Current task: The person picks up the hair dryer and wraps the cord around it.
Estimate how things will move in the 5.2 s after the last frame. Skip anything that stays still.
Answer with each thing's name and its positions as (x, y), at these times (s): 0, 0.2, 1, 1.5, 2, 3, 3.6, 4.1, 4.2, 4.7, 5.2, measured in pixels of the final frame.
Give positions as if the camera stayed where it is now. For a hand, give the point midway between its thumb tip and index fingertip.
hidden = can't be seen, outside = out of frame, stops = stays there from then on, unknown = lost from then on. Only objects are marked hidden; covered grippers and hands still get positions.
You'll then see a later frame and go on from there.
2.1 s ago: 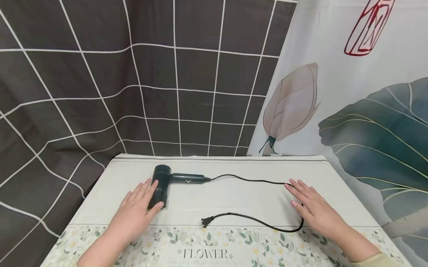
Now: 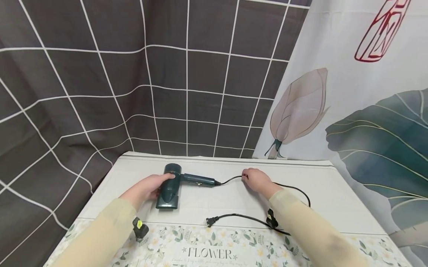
dark green hair dryer with cord: (177, 179) (178, 180) (183, 184) (184, 183) (189, 182) (194, 189) (192, 191) (195, 193) (195, 194) (197, 190) (198, 187)
left hand: (172, 179) (174, 179) (178, 183) (178, 181) (181, 181) (187, 185) (185, 186) (186, 189) (186, 189) (189, 187) (190, 187)
right hand: (246, 180) (246, 175) (256, 169) (261, 178) (248, 191) (240, 187) (238, 183) (241, 183) (242, 185) (249, 190) (243, 185)

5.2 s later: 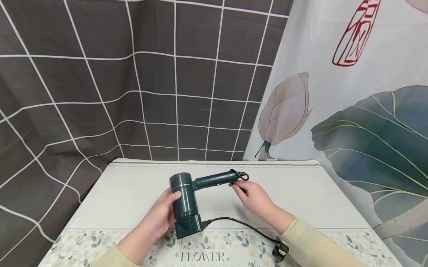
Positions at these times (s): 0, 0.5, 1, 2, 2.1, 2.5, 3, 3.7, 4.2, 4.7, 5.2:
dark green hair dryer with cord: (189, 190) (187, 189) (187, 190) (185, 196) (185, 198) (185, 200) (184, 202) (184, 200) (185, 198) stops
left hand: (181, 190) (180, 188) (178, 188) (178, 191) (177, 192) (177, 195) (175, 196) (175, 197) (176, 196) stops
right hand: (234, 186) (234, 189) (234, 192) (235, 197) (234, 197) (235, 199) (236, 194) (237, 189) (242, 194) (237, 190) (237, 194)

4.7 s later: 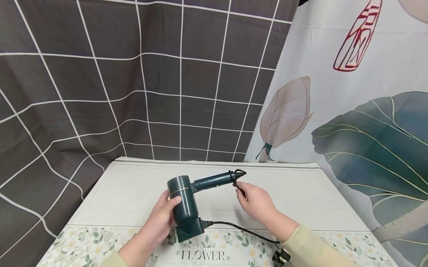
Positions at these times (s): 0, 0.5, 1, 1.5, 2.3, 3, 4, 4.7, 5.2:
dark green hair dryer with cord: (187, 194) (188, 194) (187, 195) (187, 197) (188, 204) (188, 203) (187, 195) (188, 195) (190, 199)

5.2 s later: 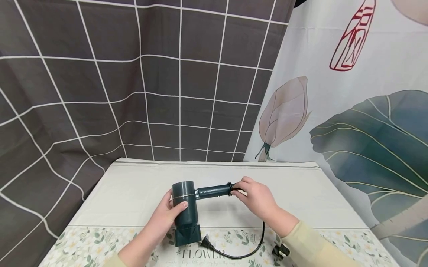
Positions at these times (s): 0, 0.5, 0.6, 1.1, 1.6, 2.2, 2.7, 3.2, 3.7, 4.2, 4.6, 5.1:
right hand: (235, 194) (234, 199) (234, 199) (238, 193) (237, 189) (239, 195) (232, 201) (231, 200) (232, 197) (231, 198) (232, 203) (232, 205)

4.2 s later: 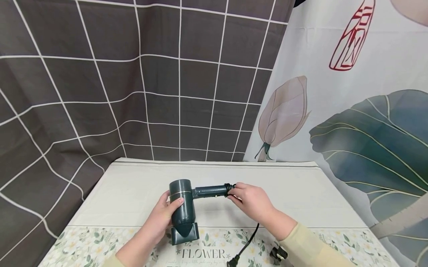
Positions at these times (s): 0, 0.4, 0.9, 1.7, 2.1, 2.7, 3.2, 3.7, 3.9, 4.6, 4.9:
dark green hair dryer with cord: (187, 197) (188, 203) (186, 205) (184, 210) (186, 212) (187, 208) (190, 203) (188, 197) (187, 195) (187, 196) (186, 200)
left hand: (179, 194) (180, 198) (180, 199) (179, 204) (180, 206) (180, 203) (183, 200) (180, 197) stops
right hand: (231, 198) (231, 203) (232, 204) (233, 203) (234, 199) (232, 196) (241, 196) (234, 195) (233, 194) (231, 196) (230, 201)

